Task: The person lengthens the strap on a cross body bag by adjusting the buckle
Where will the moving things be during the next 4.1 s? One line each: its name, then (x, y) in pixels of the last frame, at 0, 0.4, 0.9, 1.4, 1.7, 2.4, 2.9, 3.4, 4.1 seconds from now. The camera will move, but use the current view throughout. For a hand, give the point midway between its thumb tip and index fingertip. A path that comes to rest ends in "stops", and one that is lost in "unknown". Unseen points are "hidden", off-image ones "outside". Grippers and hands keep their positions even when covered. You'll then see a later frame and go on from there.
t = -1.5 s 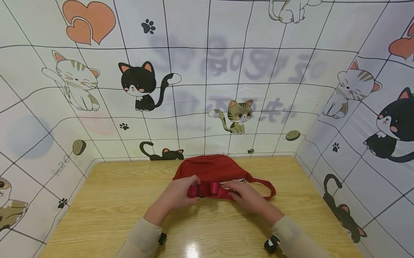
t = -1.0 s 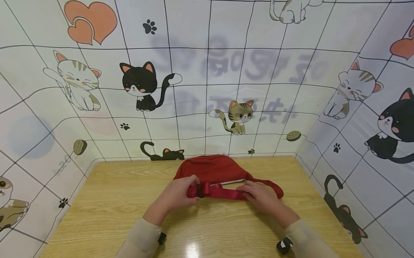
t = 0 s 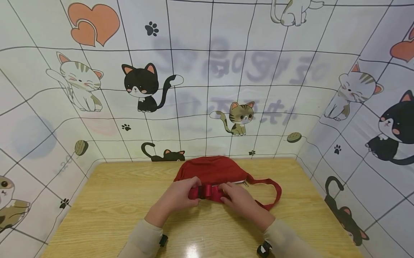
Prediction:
right hand: (222, 195) (224, 193) (234, 193) (244, 192) (246, 191) (239, 193) (208, 195) stops

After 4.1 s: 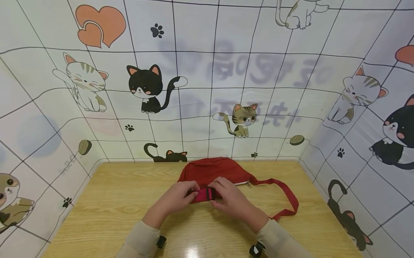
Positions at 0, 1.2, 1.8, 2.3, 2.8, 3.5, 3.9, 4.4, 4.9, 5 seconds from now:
left hand: (200, 194) (199, 198) (201, 199) stops
right hand: (211, 194) (212, 196) (208, 198) (208, 199) (207, 199) (213, 197) (213, 199) (220, 199) (216, 201) (214, 201)

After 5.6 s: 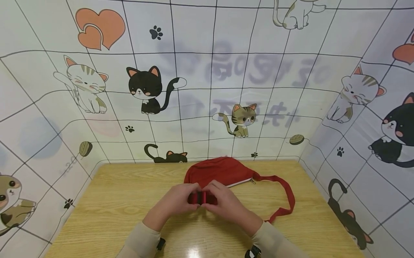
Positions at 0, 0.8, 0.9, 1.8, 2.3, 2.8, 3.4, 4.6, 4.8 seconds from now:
left hand: (202, 201) (201, 201) (201, 201) (196, 202) (197, 201) (197, 201) (197, 202) (195, 201) (193, 201)
right hand: (204, 200) (215, 198) (215, 197) (234, 196) (241, 197) (212, 200) (224, 198) (204, 199) (201, 198)

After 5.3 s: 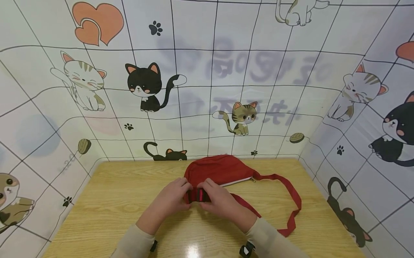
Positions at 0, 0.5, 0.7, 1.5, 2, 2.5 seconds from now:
left hand: (194, 199) (191, 196) (187, 195) (179, 194) (177, 194) (174, 193)
right hand: (201, 197) (207, 195) (212, 195) (218, 196) (216, 194) (213, 198)

